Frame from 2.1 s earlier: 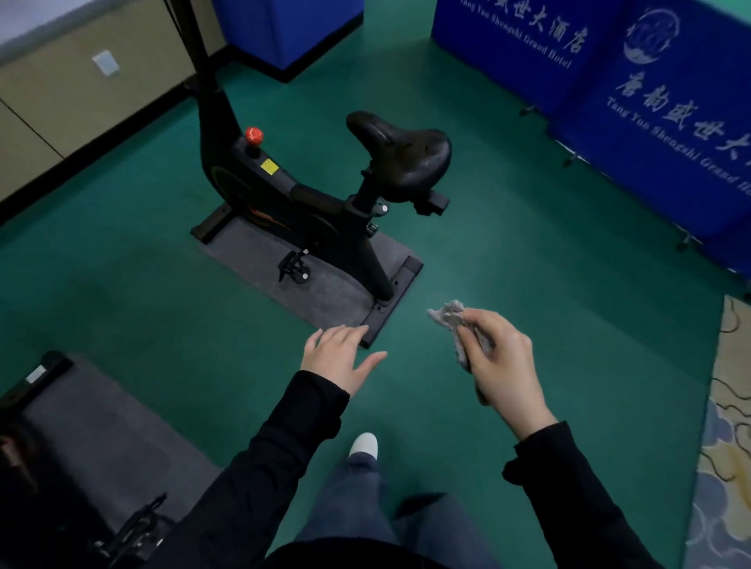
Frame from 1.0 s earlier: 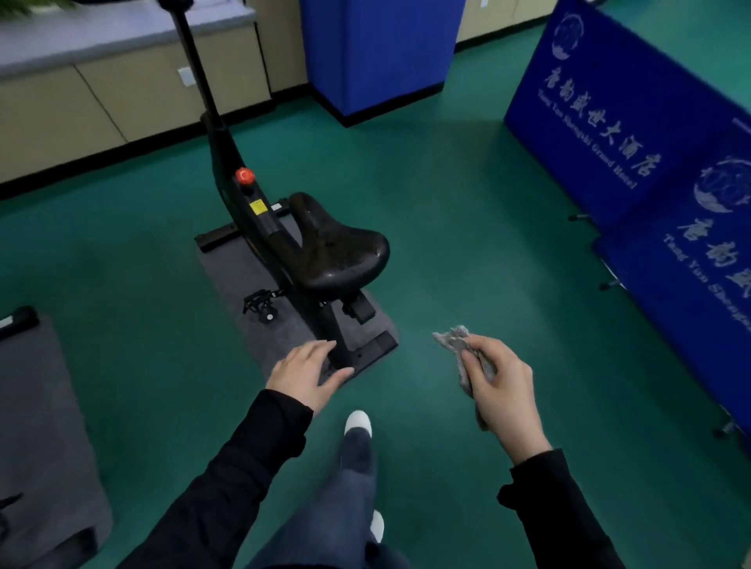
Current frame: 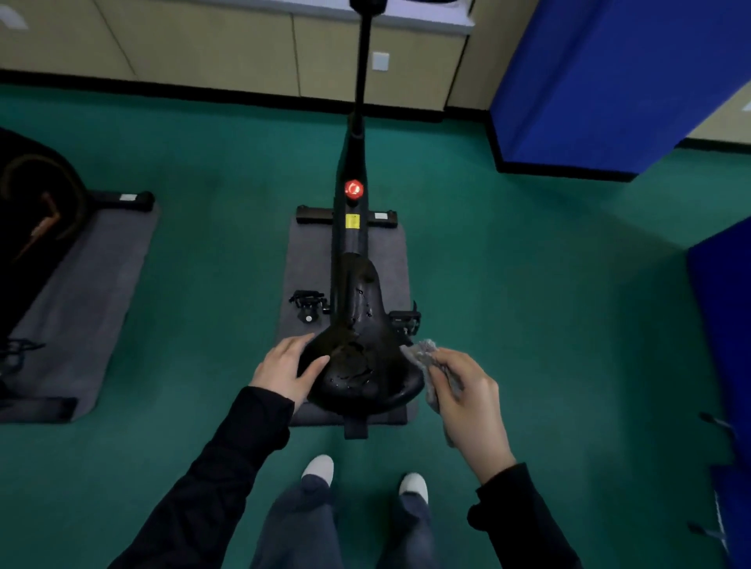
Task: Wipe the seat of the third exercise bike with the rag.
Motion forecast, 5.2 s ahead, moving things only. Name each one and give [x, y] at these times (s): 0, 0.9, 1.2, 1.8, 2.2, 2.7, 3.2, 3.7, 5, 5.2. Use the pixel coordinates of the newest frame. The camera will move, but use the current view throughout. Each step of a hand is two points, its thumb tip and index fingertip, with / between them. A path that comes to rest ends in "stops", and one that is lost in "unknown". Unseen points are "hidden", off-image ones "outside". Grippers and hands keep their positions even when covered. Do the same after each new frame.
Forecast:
gray rag: [429, 370] [342, 293] [347, 278] [354, 257] [385, 298] [415, 335] [426, 345] [417, 353] [393, 355] [374, 332]
left hand: [324, 355]/[312, 331] [318, 347]/[318, 333] [313, 347]/[322, 336] [320, 339]/[332, 325] [319, 338]/[332, 326] [340, 416]/[321, 335] [337, 419]/[323, 335] [340, 417]/[322, 336] [340, 413]/[316, 335] [341, 414]/[315, 335]
right hand: [434, 370]/[426, 361] [345, 304]/[338, 304] [350, 288]/[345, 284] [355, 253]/[351, 252] [378, 295]/[383, 289] [411, 337]/[398, 332] [428, 342]/[419, 341] [420, 357]/[414, 347] [394, 360]/[392, 346] [373, 332]/[368, 322]

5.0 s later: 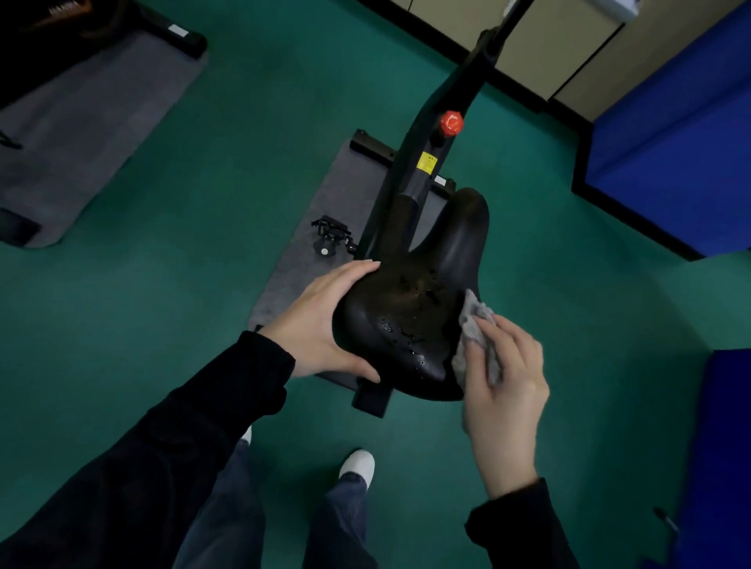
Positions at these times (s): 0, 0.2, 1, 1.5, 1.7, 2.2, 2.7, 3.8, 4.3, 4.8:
gray rag: [474, 332] [462, 291] [452, 272] [428, 287] [364, 336] [387, 335] [360, 280] [513, 363] [476, 354] [429, 343]
left hand: [387, 380]/[385, 261] [386, 381]/[383, 261] [382, 382]/[375, 260] [385, 378]/[359, 266] [388, 372]/[346, 279] [382, 370]/[331, 289] [386, 373]/[334, 299] [367, 364]/[344, 272] [351, 360]/[349, 277] [347, 350]/[346, 277]
right hand: [473, 340]/[478, 320] [461, 291]/[458, 275] [458, 285]/[447, 264] [432, 303]/[418, 281] [385, 339]/[357, 327] [396, 341]/[369, 328] [358, 277]/[343, 278] [516, 371]/[523, 357] unknown

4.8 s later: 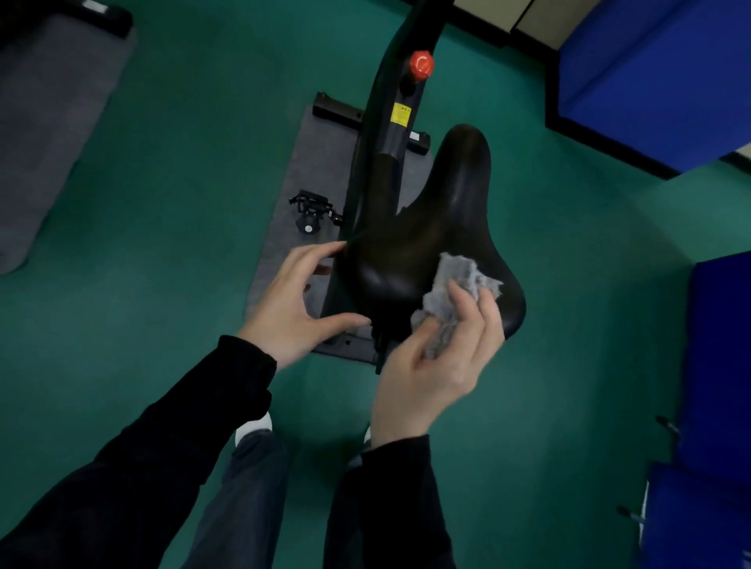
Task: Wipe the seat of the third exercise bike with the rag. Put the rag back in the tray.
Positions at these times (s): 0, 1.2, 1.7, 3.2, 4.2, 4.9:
gray rag: [452, 296] [359, 291] [360, 306] outside outside outside
left hand: [368, 318]/[350, 243] [433, 341]/[406, 313] [434, 347]/[407, 314] [591, 294]/[584, 210] outside outside
right hand: [453, 324]/[464, 293] [359, 288]/[337, 300] [351, 316]/[340, 331] outside outside outside

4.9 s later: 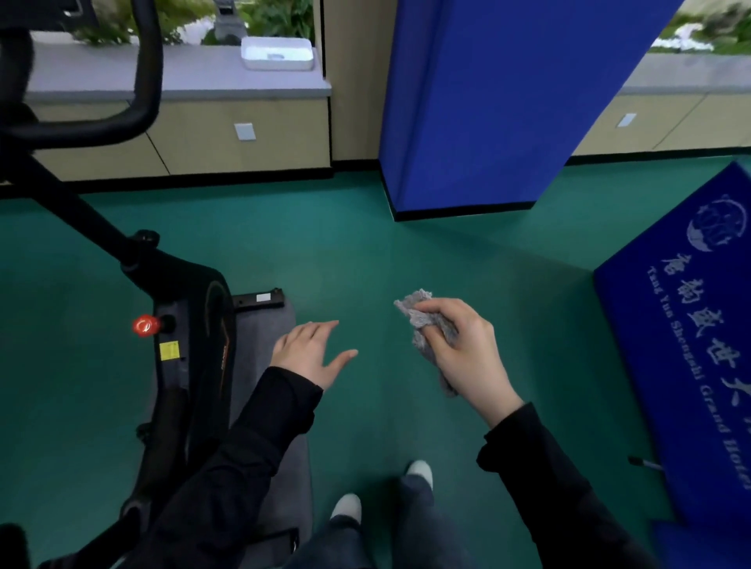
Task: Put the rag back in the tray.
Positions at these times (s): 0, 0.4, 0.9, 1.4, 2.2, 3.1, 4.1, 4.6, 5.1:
gray rag: [426, 327] [463, 229] [475, 161] [406, 92] [375, 34] outside outside outside outside
left hand: [353, 345]/[333, 314] [388, 264]/[364, 246] [406, 202]/[382, 190] [352, 126]/[333, 120] [328, 58]/[311, 56] [255, 7]/[243, 9] outside outside outside
right hand: [428, 327]/[416, 311] [462, 229]/[453, 218] [473, 162]/[466, 151] [404, 93]/[398, 85] [374, 34]/[367, 28] outside outside outside outside

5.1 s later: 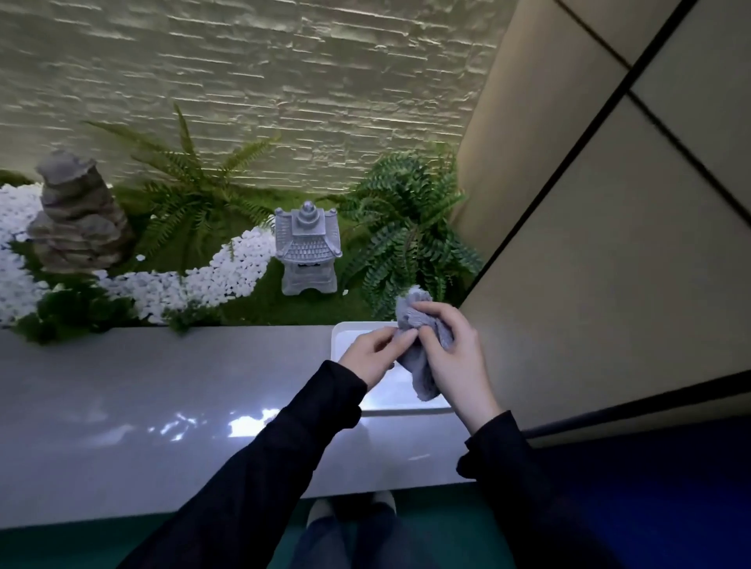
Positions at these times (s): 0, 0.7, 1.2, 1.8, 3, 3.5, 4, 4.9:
gray rag: [419, 338] [415, 292] [413, 292] [401, 304] [394, 302] [388, 300] [396, 290] [425, 286]
left hand: [412, 332]/[420, 341] [395, 271]/[406, 266] [404, 275]/[414, 272] [401, 303]/[392, 285] [384, 312]/[392, 282] [381, 310]/[381, 287] [374, 277]/[386, 267] [408, 229]/[422, 229]
right hand: [421, 326]/[412, 308] [443, 288]/[433, 280] [425, 286]/[415, 285] [433, 289]/[425, 276] [420, 291]/[423, 287] [427, 286]/[435, 279] [444, 280]/[442, 268] [465, 246]/[411, 260]

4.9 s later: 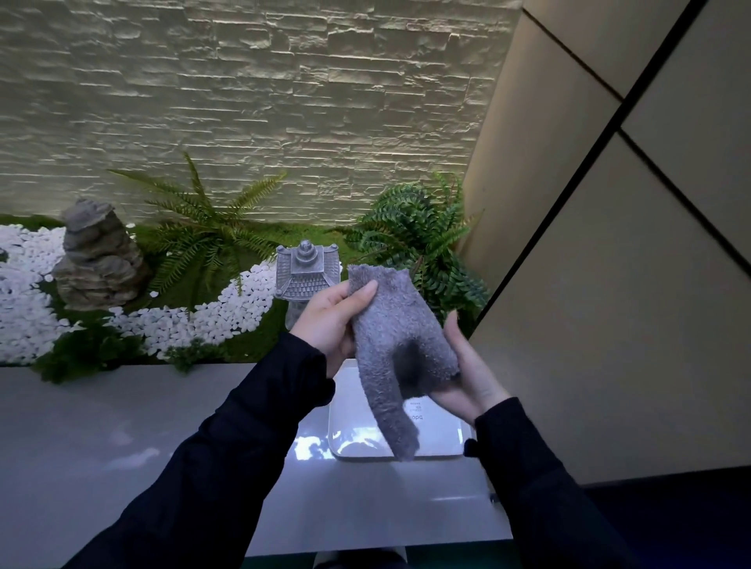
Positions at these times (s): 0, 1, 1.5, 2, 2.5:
gray rag: [397, 346] [396, 350] [394, 343] [407, 366] [399, 404]
left hand: [376, 287]/[391, 287] [362, 336]/[364, 315] [352, 331]/[354, 317] [370, 337]/[370, 341] [374, 381]/[373, 381]
right hand: [436, 305]/[389, 312] [423, 349]/[417, 316] [435, 329]/[424, 325] [437, 337]/[437, 339] [421, 383]/[423, 384]

